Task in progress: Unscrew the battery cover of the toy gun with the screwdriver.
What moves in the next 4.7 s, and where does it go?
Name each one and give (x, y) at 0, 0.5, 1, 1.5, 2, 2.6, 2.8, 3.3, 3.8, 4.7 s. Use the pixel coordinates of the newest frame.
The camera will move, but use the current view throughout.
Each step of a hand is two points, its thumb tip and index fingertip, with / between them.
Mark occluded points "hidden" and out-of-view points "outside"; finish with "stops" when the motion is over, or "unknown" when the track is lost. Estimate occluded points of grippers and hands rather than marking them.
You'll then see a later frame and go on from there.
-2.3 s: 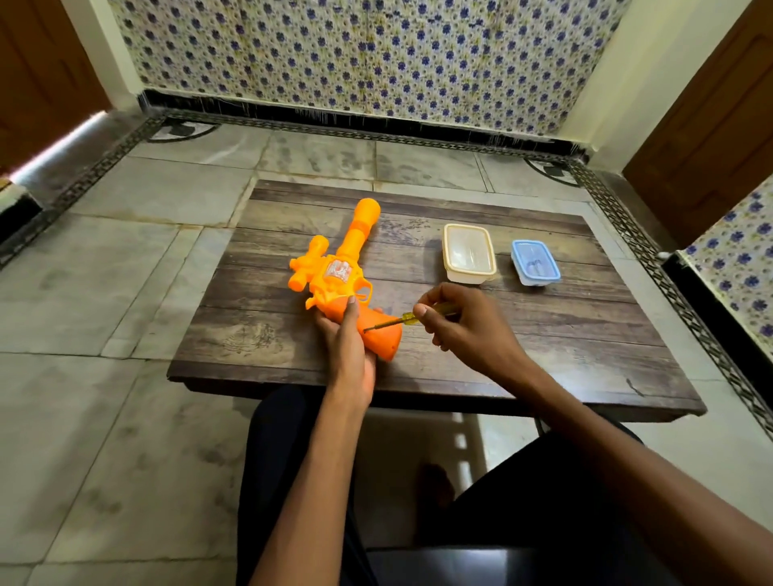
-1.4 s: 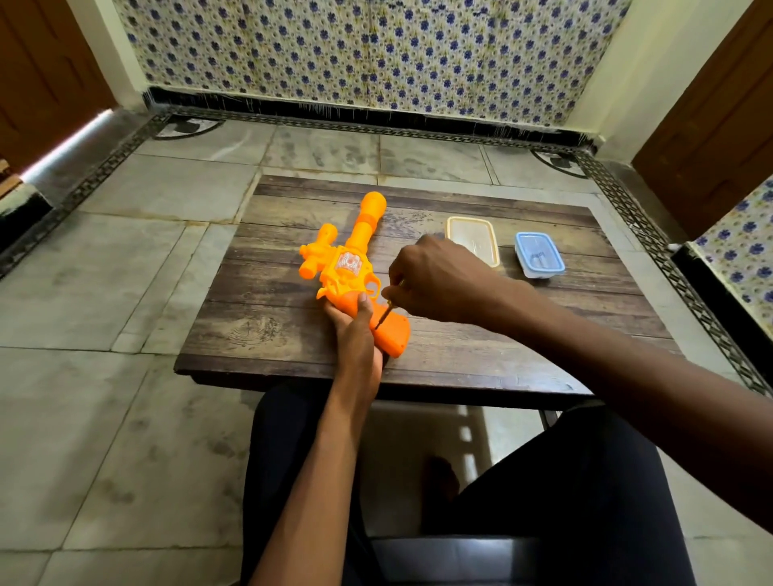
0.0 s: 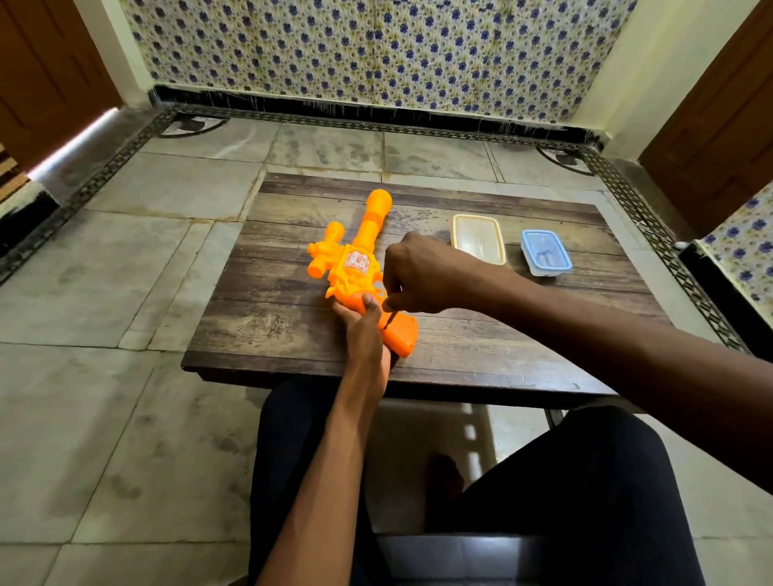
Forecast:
left hand: (370, 294)/(339, 289) (377, 297)/(352, 284) (384, 299)/(350, 288) (381, 301)/(358, 289) (381, 303)/(354, 290) (386, 304)/(358, 291) (392, 303)/(364, 290) (383, 301)/(357, 293) (385, 302)/(360, 293) (381, 296)/(356, 287)
right hand: (380, 301)/(396, 293) (383, 310)/(395, 296) (394, 306)/(410, 312) (399, 319)/(396, 308) (391, 311)/(396, 302) (397, 306)/(409, 301) (400, 312)/(393, 302) (399, 297)/(390, 274) (384, 297)/(398, 279) (387, 298)/(382, 279)

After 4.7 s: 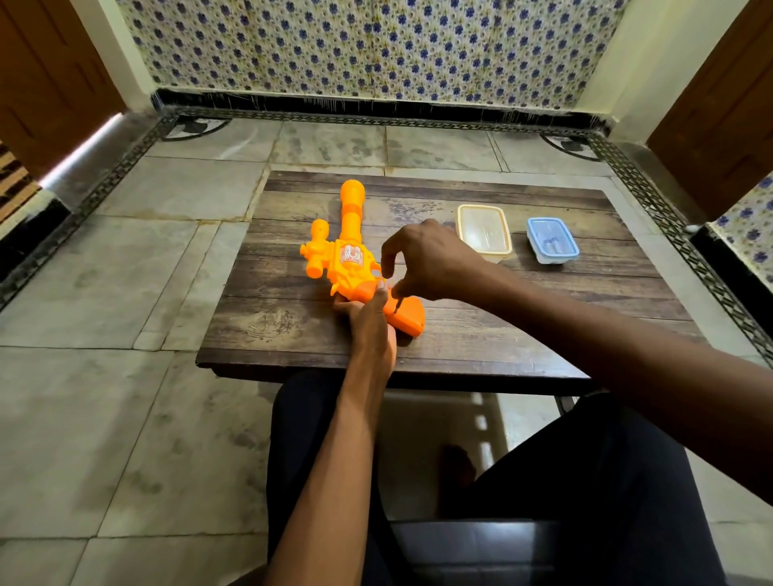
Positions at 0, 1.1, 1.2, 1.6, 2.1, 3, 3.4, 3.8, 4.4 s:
yellow-handled screwdriver: (401, 300) (399, 302) (402, 296) (402, 296) (400, 287) (407, 281) (405, 297) (404, 305) (405, 296)
right hand: (394, 289)/(388, 271) (396, 297)/(397, 277) (383, 284)/(401, 277) (394, 273)/(389, 256) (374, 248)/(406, 262) (399, 285)/(390, 268) (408, 290)/(396, 286) (382, 289)/(410, 287) (384, 282)/(394, 267)

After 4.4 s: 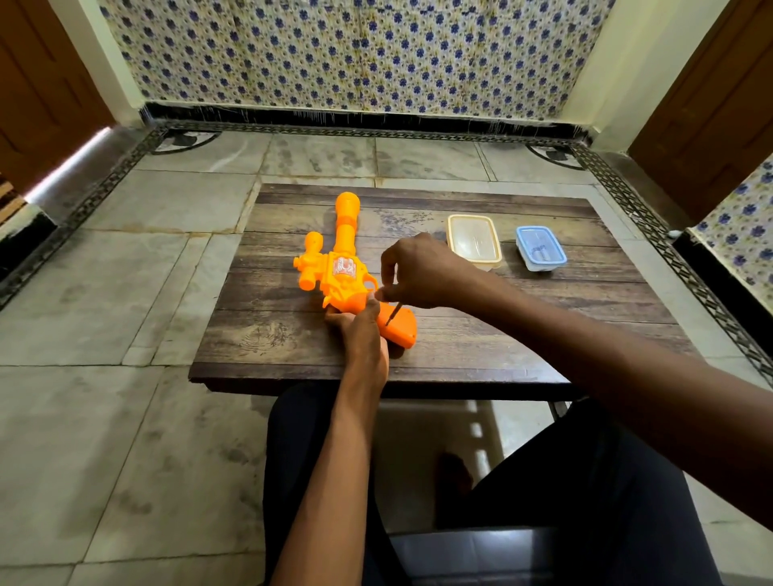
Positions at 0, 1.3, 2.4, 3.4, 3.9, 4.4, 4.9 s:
yellow-handled screwdriver: (399, 306) (403, 303) (480, 314) (586, 328) (616, 329) (626, 327) (630, 327)
orange battery cover: (400, 326) (401, 327) (387, 336) stops
left hand: (378, 298)/(349, 294) (376, 297)/(353, 293) (361, 297)/(350, 346) (530, 315)/(536, 310) (550, 327)/(556, 316) (556, 329)/(557, 314) (558, 325)/(564, 323)
right hand: (378, 292)/(388, 278) (407, 306)/(399, 293) (472, 319)/(473, 315) (575, 335)/(574, 329) (604, 335)/(603, 331) (612, 331)/(614, 329) (617, 332)/(618, 331)

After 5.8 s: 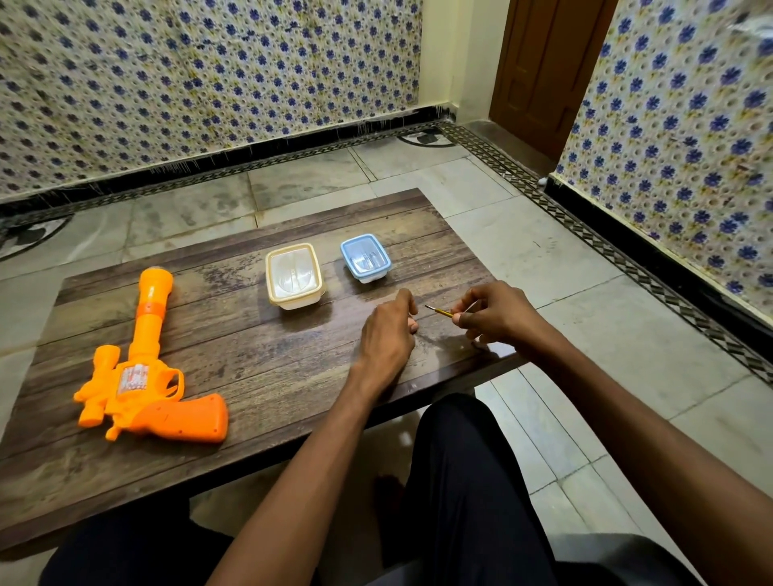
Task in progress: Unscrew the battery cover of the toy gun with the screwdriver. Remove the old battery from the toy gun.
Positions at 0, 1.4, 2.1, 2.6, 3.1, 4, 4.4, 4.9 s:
orange toy gun: (137, 382) (137, 382) (136, 381) (134, 374) (157, 363) stops
yellow-handled screwdriver: (453, 315) (324, 339) (333, 344) stops
orange battery cover: (199, 418) (199, 418) (199, 418) (198, 409) (224, 396) (98, 443) (62, 462) (50, 469)
left hand: (407, 326)/(415, 312) (199, 373)/(201, 371) (156, 403)/(122, 406) (179, 388)/(173, 398) (201, 384)/(192, 386) (71, 440)/(79, 438) (32, 464)/(34, 463) (165, 390)/(186, 423)
right hand: (455, 318)/(457, 316) (327, 348)/(324, 327) (199, 441)/(205, 396) (188, 439)/(195, 388) (227, 418)/(218, 369) (229, 424)/(229, 377) (231, 422)/(231, 378) (226, 421)/(224, 379)

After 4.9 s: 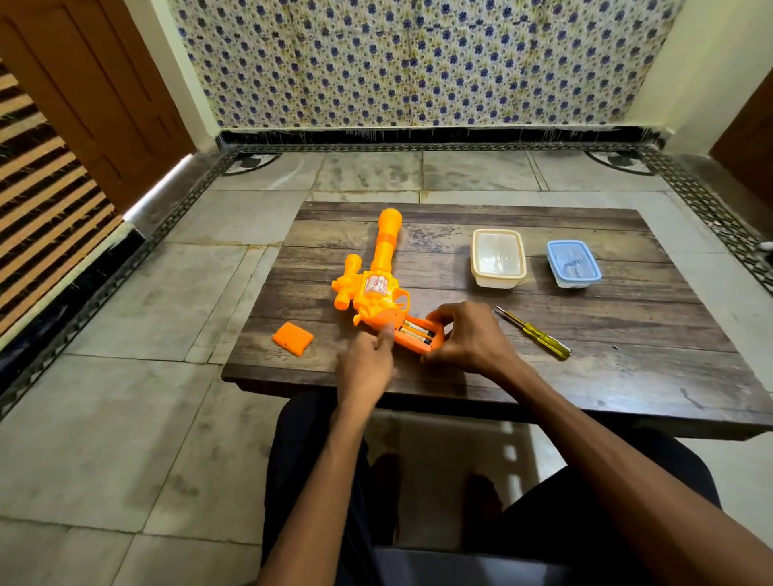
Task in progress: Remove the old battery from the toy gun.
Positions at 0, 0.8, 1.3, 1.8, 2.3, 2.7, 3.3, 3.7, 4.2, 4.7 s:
yellow-handled screwdriver: (534, 332) (523, 325) (448, 315) (416, 298) (407, 297) (398, 301) (384, 285) (374, 275) (381, 274) (443, 298)
left hand: (390, 314)/(386, 347) (424, 313)/(426, 319) (390, 300)/(409, 307) (381, 299)/(408, 305) (381, 299)/(405, 305) stops
right hand: (424, 360)/(426, 324) (536, 327)/(544, 322) (453, 320)/(453, 315) (417, 299)/(421, 294) (415, 300)/(419, 287) (412, 306)/(413, 289) (389, 284)/(385, 257) (376, 272)/(366, 254) (393, 272)/(381, 250) (441, 288)/(448, 261)

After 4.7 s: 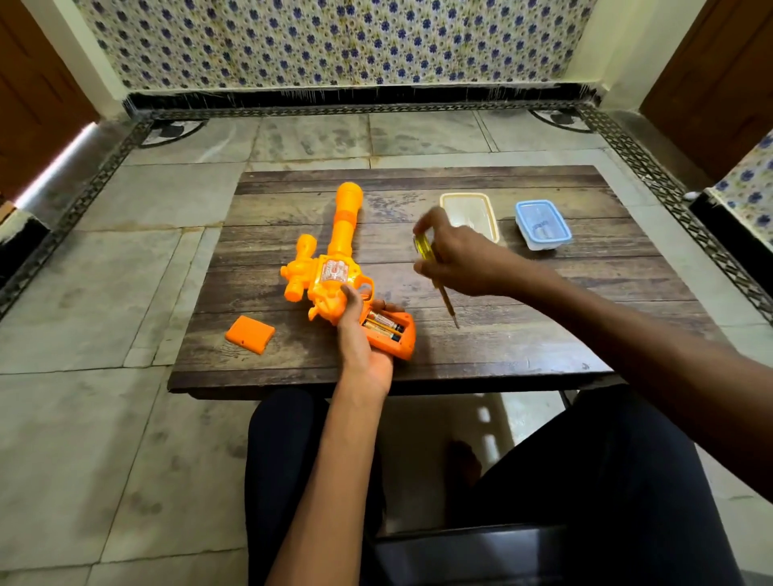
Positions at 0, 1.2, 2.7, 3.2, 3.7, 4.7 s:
yellow-handled screwdriver: (436, 277) (494, 335) (494, 335) (494, 335) (494, 335) hidden
AA battery: (386, 321) (385, 321) (385, 322) (387, 324) (388, 306) (438, 294)
right hand: (416, 262)/(420, 231) (384, 307)/(361, 293) (383, 296)/(368, 305) (376, 297)/(369, 301) (386, 294)/(389, 283) (446, 290)/(448, 290)

